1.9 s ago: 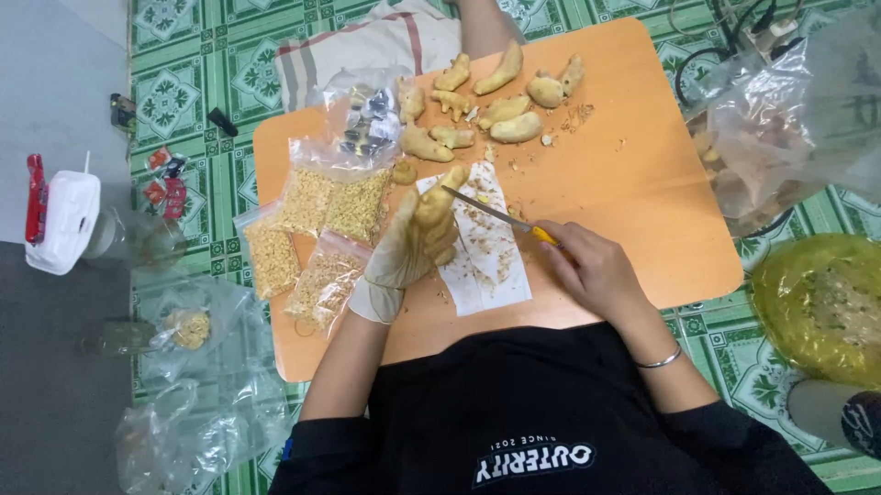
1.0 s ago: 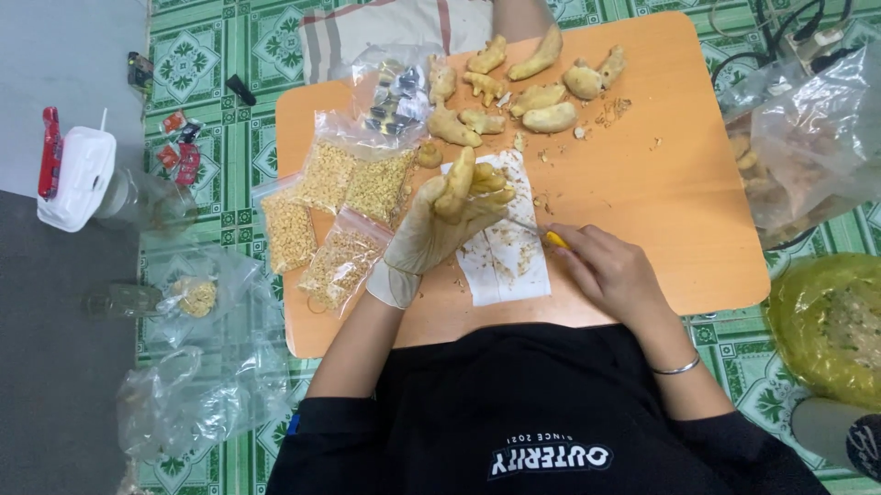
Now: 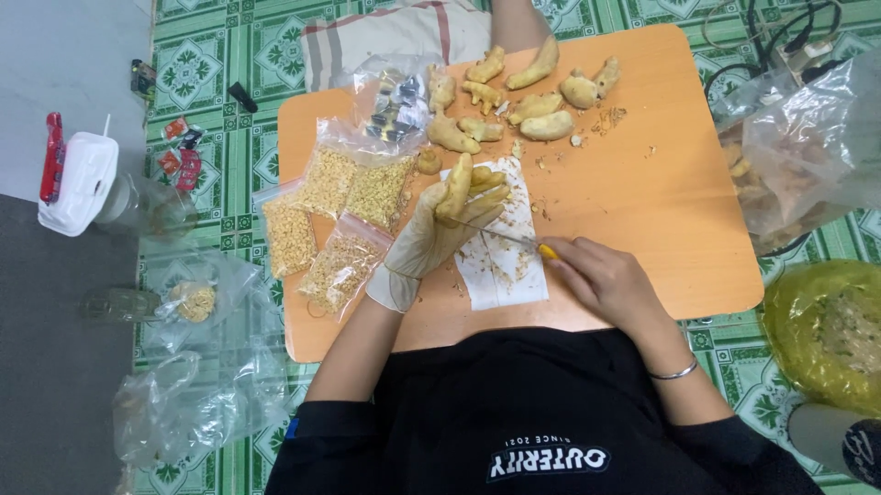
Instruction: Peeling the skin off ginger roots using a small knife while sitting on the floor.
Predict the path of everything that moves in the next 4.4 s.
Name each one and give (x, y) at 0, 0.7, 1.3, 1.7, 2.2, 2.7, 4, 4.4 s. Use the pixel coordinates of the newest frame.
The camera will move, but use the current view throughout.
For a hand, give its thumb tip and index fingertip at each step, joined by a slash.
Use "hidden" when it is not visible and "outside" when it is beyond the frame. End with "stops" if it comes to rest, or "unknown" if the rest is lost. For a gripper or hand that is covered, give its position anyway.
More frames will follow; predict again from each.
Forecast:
left hand: (438, 182)/(469, 158) (439, 182)/(471, 156) (448, 183)/(480, 164) stops

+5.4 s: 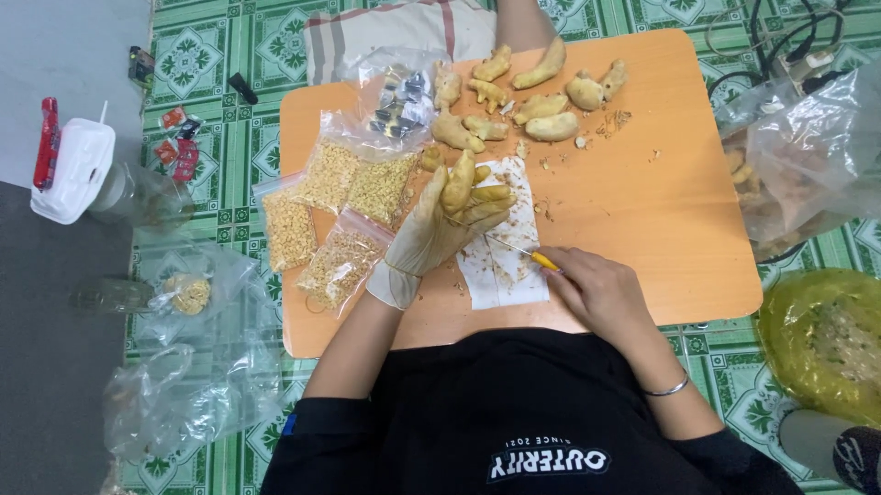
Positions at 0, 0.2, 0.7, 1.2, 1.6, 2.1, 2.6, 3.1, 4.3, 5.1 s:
knobby branched ginger root: (458, 183) (457, 180) (465, 187) (469, 185) (469, 191) (467, 191) (466, 186) (486, 168) (512, 139) (504, 134)
small yellow-handled knife: (527, 253) (532, 250) (552, 233) (540, 239) (549, 232) (549, 232) (572, 230) (584, 188) stops
left hand: (430, 168)/(478, 162) (432, 168)/(478, 161) (460, 176)/(468, 162) (447, 172)/(480, 164) (445, 173)/(480, 176) (445, 171)/(473, 178) (443, 165)/(464, 199) (465, 149)/(494, 156) (502, 126)/(522, 116) (493, 123)/(516, 113)
right hand: (545, 270)/(539, 251) (548, 266)/(541, 249) (569, 258)/(564, 236) (556, 260)/(551, 240) (563, 258)/(558, 236) (563, 255)/(561, 235) (581, 248)/(586, 231) (802, 205)/(769, 233) outside (870, 283)/(874, 282)

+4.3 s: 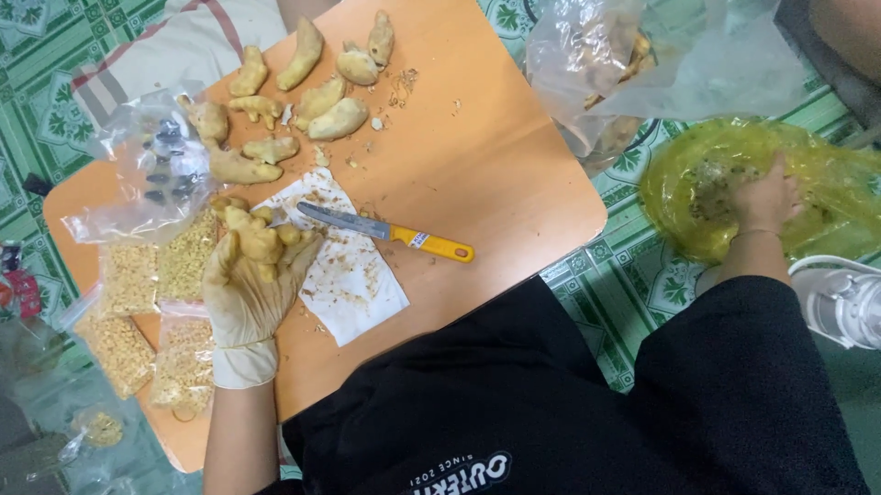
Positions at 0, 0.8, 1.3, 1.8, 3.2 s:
right hand: (740, 179)/(779, 153) (731, 189)/(736, 185) (729, 206)/(732, 200) (728, 205)/(742, 212) (758, 210)/(762, 211)

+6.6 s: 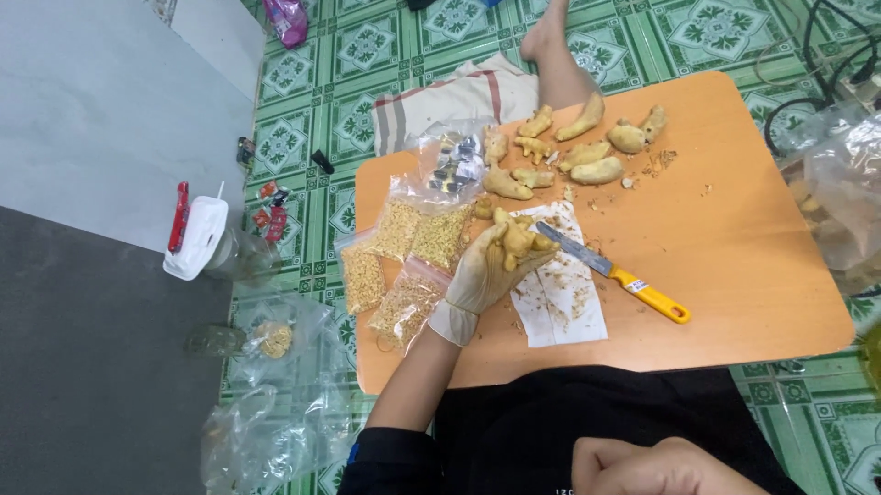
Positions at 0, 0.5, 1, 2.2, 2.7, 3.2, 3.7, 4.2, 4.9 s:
small yellow-handled knife: (611, 271) (611, 271) (611, 271) (611, 271) (611, 271) (605, 270) (662, 249) (655, 250) (622, 271)
left hand: (500, 221)/(516, 231) (509, 232)/(520, 254) (507, 231)/(522, 256) (502, 227)/(526, 231) (501, 225)/(519, 245) (496, 225)/(523, 213) (489, 220)/(530, 212) (508, 222)/(509, 198) (511, 229)/(513, 220)

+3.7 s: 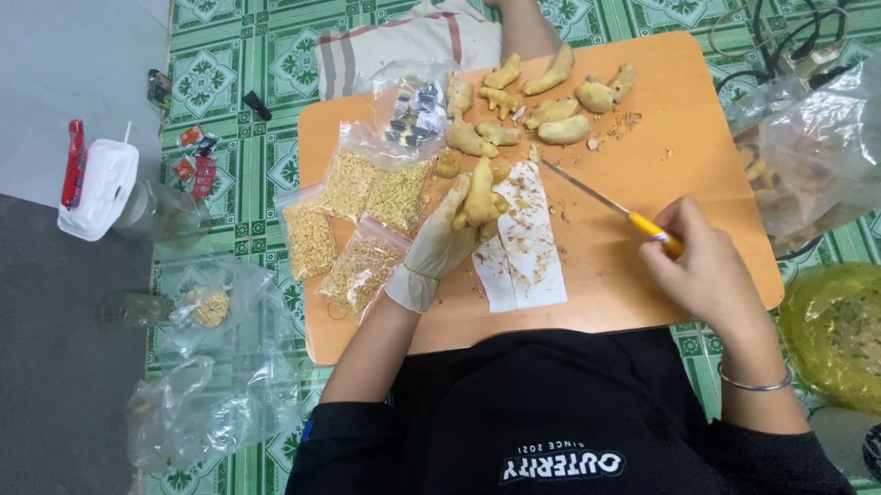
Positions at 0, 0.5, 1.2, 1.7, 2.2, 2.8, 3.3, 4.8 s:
knobby branched ginger root: (479, 195) (498, 192) (493, 189) (495, 189) (491, 192) (490, 194) (466, 184) (481, 190)
small yellow-handled knife: (626, 213) (619, 215) (587, 236) (595, 231) (596, 225) (591, 231) (605, 224) (636, 251)
left hand: (462, 177)/(504, 171) (481, 181)/(482, 156) (485, 188)/(487, 178) (489, 187)/(493, 174) (493, 196)/(494, 157) (498, 209)/(497, 161) (446, 174)/(463, 151) (466, 185)/(488, 165)
right hand: (649, 251)/(659, 233) (618, 229)/(616, 225) (595, 246)/(601, 239) (599, 242)/(605, 235) (601, 239)/(604, 232) (600, 241)/(604, 235) (613, 238)/(624, 229) (665, 269)/(661, 244)

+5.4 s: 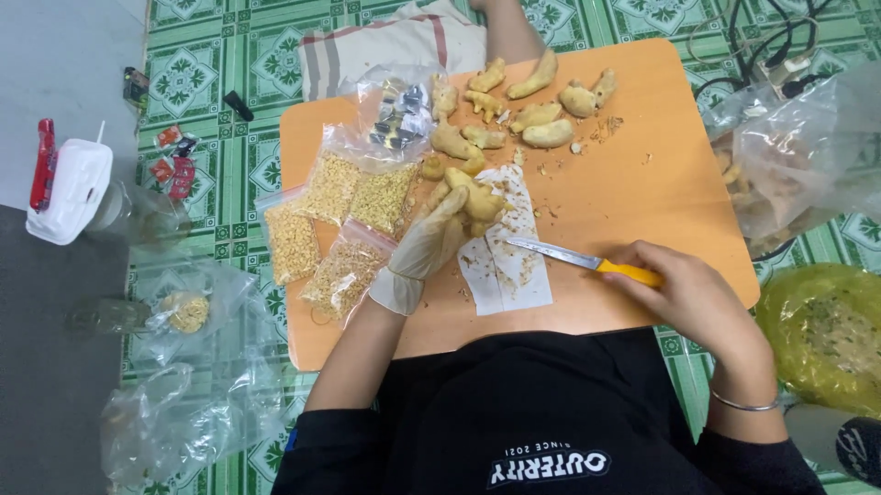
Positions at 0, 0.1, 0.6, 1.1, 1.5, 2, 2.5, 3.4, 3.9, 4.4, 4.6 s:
small yellow-handled knife: (599, 264) (606, 264) (602, 225) stops
left hand: (459, 194)/(476, 175) (460, 193)/(477, 175) (453, 187)/(456, 160) (444, 169)/(465, 163) (443, 169)/(467, 179) (445, 175)/(466, 163) (477, 202)/(458, 150) (459, 200)/(459, 153) stops
right hand: (613, 283)/(619, 270) (625, 282)/(628, 269) (607, 248)/(611, 229) (608, 243)/(608, 229) stops

